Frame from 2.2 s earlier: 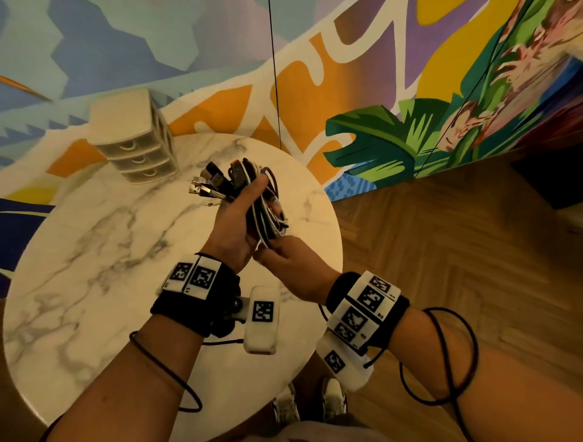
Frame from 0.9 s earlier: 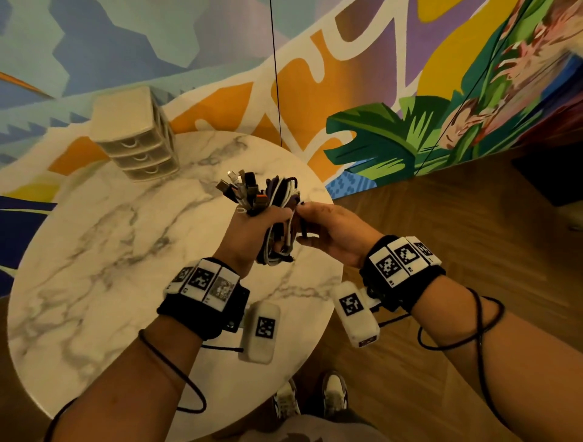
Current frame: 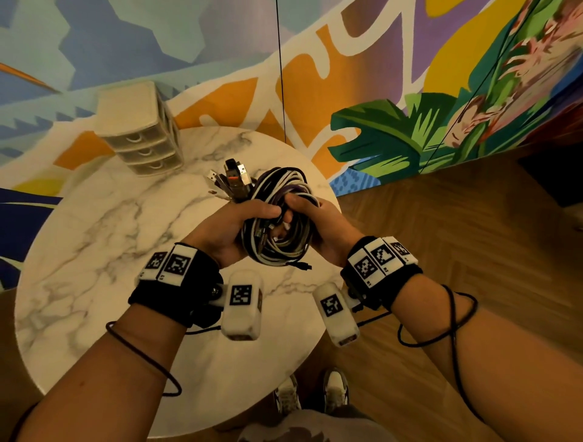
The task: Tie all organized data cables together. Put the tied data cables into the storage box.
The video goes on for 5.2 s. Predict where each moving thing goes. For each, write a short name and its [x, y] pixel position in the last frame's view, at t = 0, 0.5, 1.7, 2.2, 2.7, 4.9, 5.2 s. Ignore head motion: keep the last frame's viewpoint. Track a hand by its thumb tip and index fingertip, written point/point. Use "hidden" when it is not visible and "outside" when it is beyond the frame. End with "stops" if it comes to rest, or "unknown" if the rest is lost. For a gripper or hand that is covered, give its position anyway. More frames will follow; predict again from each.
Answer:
coiled bundle of black and white data cables: [277, 215] [269, 222] [232, 227] [152, 210] [79, 191] [153, 188] [154, 190]
left hand: [282, 213]/[291, 209] [267, 222]/[278, 209] [228, 225]/[230, 214] [153, 207]/[149, 199] [82, 193]/[80, 188] [155, 198]/[148, 189] [153, 188]/[150, 185]
right hand: [282, 200]/[282, 213] [265, 205]/[269, 215] [230, 204]/[232, 218] [148, 191]/[153, 203] [138, 183]/[147, 179] [115, 176]/[125, 186] [124, 179]/[136, 182]

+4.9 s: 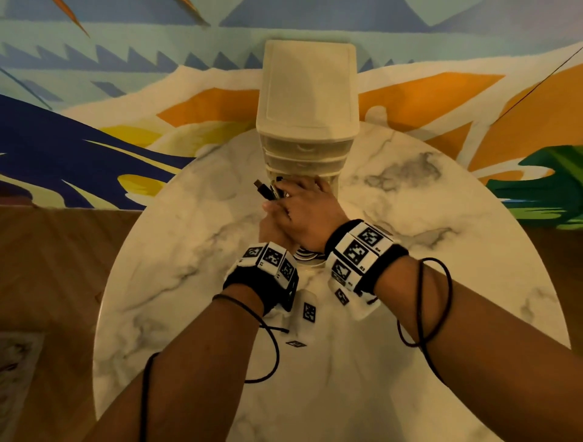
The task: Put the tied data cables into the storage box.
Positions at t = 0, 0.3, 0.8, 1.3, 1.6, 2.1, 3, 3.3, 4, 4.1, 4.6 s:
coiled bundle of black and white data cables: [301, 219] [302, 225] [304, 229] [310, 238] [298, 232] [303, 225] [305, 214] stops
left hand: [293, 229]/[282, 207] [300, 219]/[291, 205] [301, 220]/[279, 200] [303, 228]/[286, 199] [292, 222]/[273, 192] [290, 222]/[275, 188] [299, 210]/[287, 184] [300, 210]/[291, 184] [300, 208]/[282, 183] [304, 209]/[284, 180] [304, 205]/[285, 174]
right hand: [267, 203]/[265, 207] [274, 206]/[280, 204] [272, 197]/[287, 198] [285, 194]/[293, 204] [285, 203]/[294, 175] [305, 242]/[326, 204] [313, 222]/[323, 186] [303, 220]/[310, 186] [305, 222]/[314, 187] [307, 224]/[313, 188] [304, 228]/[313, 188]

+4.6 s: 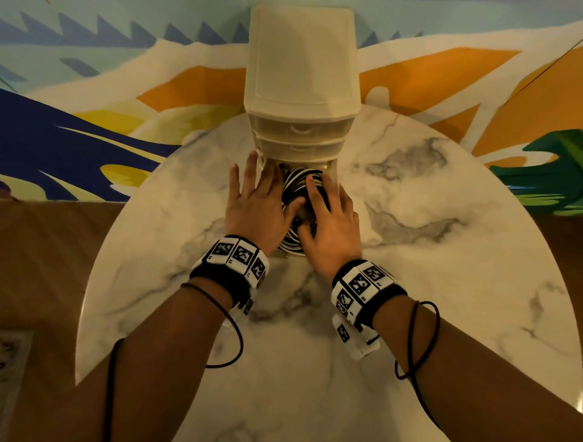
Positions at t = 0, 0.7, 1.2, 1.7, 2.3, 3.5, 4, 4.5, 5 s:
coiled bundle of black and white data cables: [301, 208] [296, 206] [298, 199] [298, 197] [304, 195] [299, 189] [295, 184] [298, 177] [296, 174]
small translucent plastic drawer: [299, 216] [299, 216] [299, 216] [298, 207] [301, 203] [296, 200] [296, 191] [297, 182] [297, 181]
left hand: [301, 198]/[280, 163] [281, 185]/[273, 180] [290, 202]/[280, 174] [293, 200]/[284, 166] [294, 193]/[280, 162] [298, 205]/[279, 170] [298, 215]/[285, 185] [291, 200]/[285, 173] [284, 208]/[288, 199]
right hand: [302, 222]/[312, 179] [302, 221]/[311, 177] [296, 208]/[307, 170] [296, 204]/[299, 165] [293, 240]/[304, 194] [294, 229]/[307, 185] [301, 214]/[307, 172] [310, 200]/[310, 183] [309, 193]/[315, 184]

